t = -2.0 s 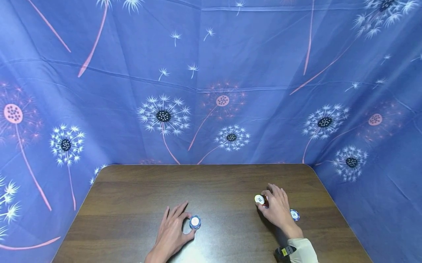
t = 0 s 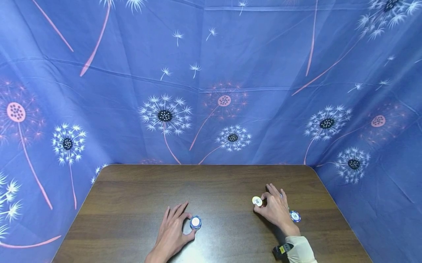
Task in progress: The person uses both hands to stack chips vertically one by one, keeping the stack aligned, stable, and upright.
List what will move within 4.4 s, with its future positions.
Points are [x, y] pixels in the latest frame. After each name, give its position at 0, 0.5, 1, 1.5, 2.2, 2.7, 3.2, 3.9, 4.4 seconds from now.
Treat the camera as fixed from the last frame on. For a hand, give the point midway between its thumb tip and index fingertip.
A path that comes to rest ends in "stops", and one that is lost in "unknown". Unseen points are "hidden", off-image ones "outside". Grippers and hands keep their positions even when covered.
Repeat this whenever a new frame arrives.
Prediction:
pale yellow poker chip: [257, 201] [258, 202] [257, 204] [255, 206] [249, 208] [229, 217] [209, 221] [196, 221] [195, 221]
right hand: [265, 206] [265, 207] [265, 208] [263, 212] [255, 214] [235, 222] [215, 227] [202, 225] [201, 225]

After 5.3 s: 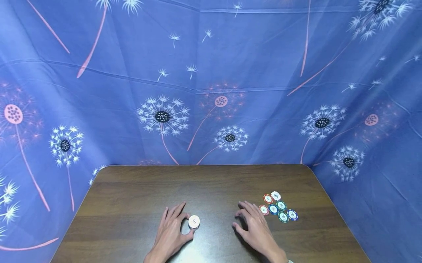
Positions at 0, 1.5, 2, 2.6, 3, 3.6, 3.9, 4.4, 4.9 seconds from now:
red poker chip: [264, 210] [264, 210] [264, 210] [263, 210] [263, 210] [262, 210] [261, 211] [257, 212] [244, 211]
right hand: [240, 223] [271, 213] [271, 214] [271, 215] [271, 215] [270, 216] [268, 216] [263, 217] [251, 216]

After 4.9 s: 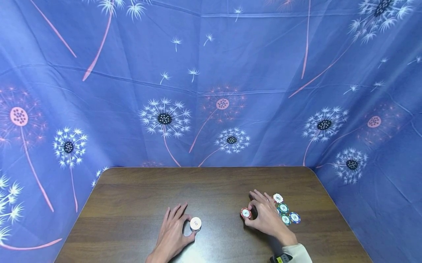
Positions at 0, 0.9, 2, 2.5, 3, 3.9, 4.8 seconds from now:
red poker chip: [246, 213] [224, 215] [199, 222] [196, 223] stops
right hand: [253, 218] [231, 220] [205, 227] [202, 227] [203, 224] [263, 224] [298, 220]

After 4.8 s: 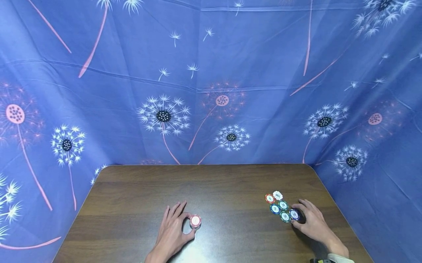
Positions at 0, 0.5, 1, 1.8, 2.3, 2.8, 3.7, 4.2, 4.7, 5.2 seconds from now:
dark blue poker chip: [294, 214] [295, 214] [295, 215] [296, 216] [298, 220] [299, 228] [268, 230] [240, 227] [213, 224] [200, 220]
right hand: [298, 217] [300, 218] [302, 219] [304, 221] [306, 226] [307, 234] [276, 235] [247, 232] [220, 228] [206, 225]

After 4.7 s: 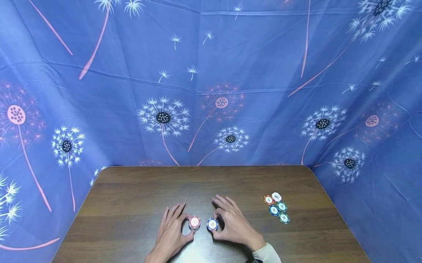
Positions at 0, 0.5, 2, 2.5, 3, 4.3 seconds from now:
dark blue poker chip: [212, 225] [200, 221] [194, 221] stops
right hand: [219, 229] [206, 226] [235, 226] [262, 233] [277, 232] [291, 222]

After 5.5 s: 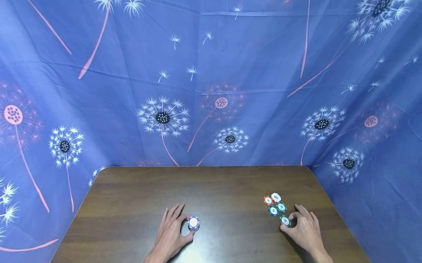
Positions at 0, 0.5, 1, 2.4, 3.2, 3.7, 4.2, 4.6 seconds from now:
green poker chip: [286, 221] [288, 227] [287, 235] [224, 231] [202, 222] [195, 220] stops
right hand: [292, 226] [295, 233] [294, 241] [230, 235] [207, 226] [199, 225] [198, 224] [210, 219]

